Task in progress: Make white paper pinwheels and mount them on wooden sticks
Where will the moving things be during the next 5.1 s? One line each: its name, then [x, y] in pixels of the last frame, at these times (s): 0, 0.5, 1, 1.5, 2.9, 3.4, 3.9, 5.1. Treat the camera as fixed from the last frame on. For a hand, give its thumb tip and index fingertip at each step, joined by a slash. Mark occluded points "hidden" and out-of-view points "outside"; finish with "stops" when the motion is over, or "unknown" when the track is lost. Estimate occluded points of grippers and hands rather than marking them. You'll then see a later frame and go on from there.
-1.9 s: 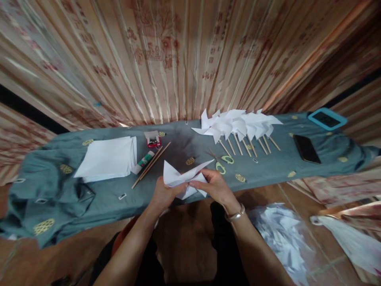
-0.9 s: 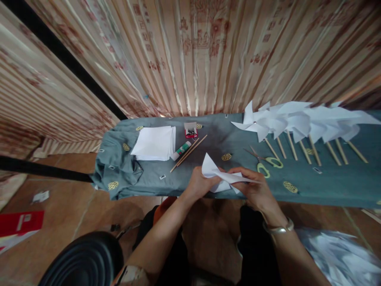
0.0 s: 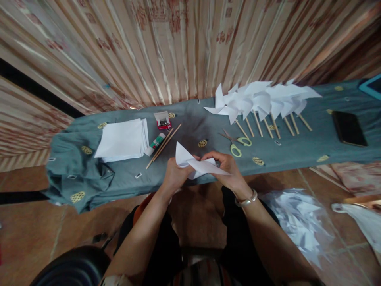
white paper pinwheel: [196, 165] [196, 166] [197, 166] [197, 165] [204, 159] [210, 160] [212, 170] [221, 186]
wooden stick: [167, 142] [167, 142] [167, 142] [167, 142] [167, 142] [170, 137] [168, 139] [205, 177]
left hand: [200, 164]/[199, 159] [198, 165]/[199, 160] [197, 165]/[199, 161] [198, 164]/[198, 160] [158, 142]/[160, 139] [170, 144]/[172, 141] [172, 138]/[175, 136] [214, 174]/[208, 165]
right hand: [203, 168]/[201, 164] [203, 168]/[200, 164] [202, 168]/[200, 165] [202, 168]/[201, 164] [208, 158]/[209, 156] [214, 159]/[213, 157] [219, 171]/[217, 168] [231, 189]/[227, 183]

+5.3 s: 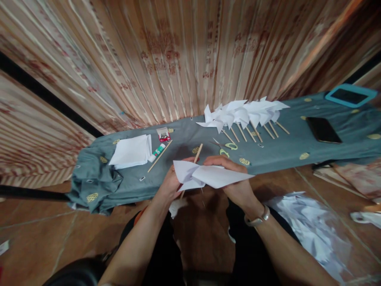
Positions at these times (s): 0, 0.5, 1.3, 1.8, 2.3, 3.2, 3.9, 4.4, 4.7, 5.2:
white paper pinwheel: [201, 175] [201, 174] [204, 174] [204, 175] [206, 174] [217, 168] [206, 168] [198, 178] stops
wooden stick: [191, 170] [195, 173] [196, 177] hidden hidden [179, 181] [168, 174] [179, 178] stops
left hand: [196, 168]/[195, 162] [202, 177]/[198, 169] [198, 176]/[199, 170] [198, 178]/[197, 171] [198, 175]/[197, 176] [190, 180]/[198, 172] [179, 169]/[181, 166] [193, 178]/[189, 175] [196, 179]/[191, 179] [195, 179]/[191, 175]
right hand: [208, 171]/[204, 168] [210, 171]/[206, 168] [213, 170]/[212, 167] [212, 171]/[211, 168] [212, 172]/[211, 167] [210, 170]/[214, 164] [201, 169]/[204, 166] [201, 170]/[197, 167] [202, 174]/[199, 168] [202, 174]/[200, 168]

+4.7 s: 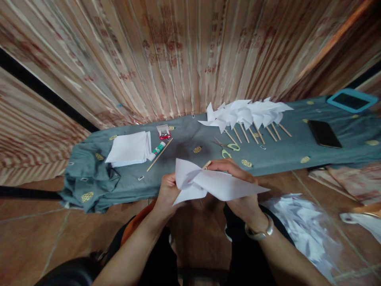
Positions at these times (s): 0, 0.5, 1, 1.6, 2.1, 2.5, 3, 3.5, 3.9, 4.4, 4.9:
white paper pinwheel: [207, 182] [207, 182] [199, 164] [183, 160] [174, 154] [175, 154] [174, 158] [175, 159] [178, 163] stops
wooden stick: [186, 182] [185, 181] [187, 189] [173, 192] [169, 186] [174, 184] [174, 188] [177, 188] [186, 188] [190, 189] [190, 189]
left hand: [202, 185]/[195, 182] [202, 184]/[195, 179] [198, 178]/[193, 173] [185, 175]/[181, 170] [178, 168]/[174, 166] [180, 167]/[177, 165] [179, 164]/[181, 169] [183, 167]/[181, 173] [185, 171]/[185, 171] [189, 179]/[192, 179] [189, 179]/[192, 181]
right hand: [209, 178]/[207, 173] [208, 179]/[207, 173] [202, 164]/[202, 160] [182, 161]/[187, 160] [175, 155]/[178, 153] [176, 154]/[178, 152] [175, 158]/[179, 158] [178, 160]/[179, 159] [178, 166]/[181, 161] unknown

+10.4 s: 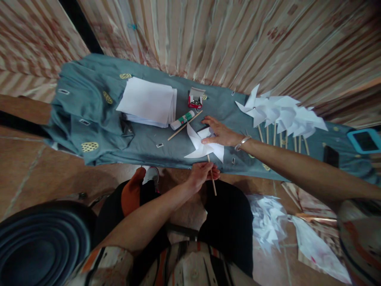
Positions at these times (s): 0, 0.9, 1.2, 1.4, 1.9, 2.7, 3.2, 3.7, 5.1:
white paper pinwheel: [204, 144] [203, 143] [204, 143] [206, 143] [213, 136] [219, 97] [234, 90] [249, 103] [251, 108]
wooden stick: [212, 172] [212, 173] [211, 172] [211, 173] [217, 170] [219, 140] [230, 133] [235, 140] [230, 142]
left hand: [214, 162]/[217, 168] [214, 161]/[217, 168] [212, 162]/[217, 168] [212, 162]/[217, 168] [221, 156]/[224, 163] [228, 130]/[225, 132] [237, 145]/[228, 140] [237, 150]/[232, 146] [230, 149]/[229, 147]
right hand: [201, 144]/[199, 123] [200, 142]/[198, 123] [200, 141]/[200, 121] [203, 133]/[203, 116] [237, 138]/[237, 126] [217, 154]/[216, 158] [226, 148]/[222, 153] [265, 135]/[259, 133] [267, 138]/[252, 147]

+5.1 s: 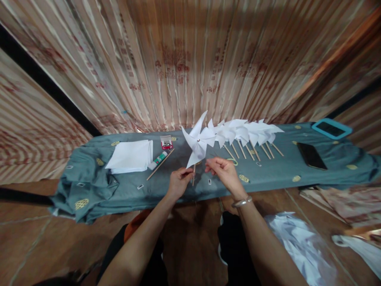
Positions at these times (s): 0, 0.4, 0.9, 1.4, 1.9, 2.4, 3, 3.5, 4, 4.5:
right hand: [207, 159]/[206, 168] [222, 154]/[223, 148] [214, 159]/[214, 156] [210, 160]/[212, 156] [205, 162]/[207, 160] [207, 161]/[206, 165] [212, 157]/[214, 148] [209, 158]/[211, 150] [209, 158]/[210, 153] [207, 159]/[207, 154]

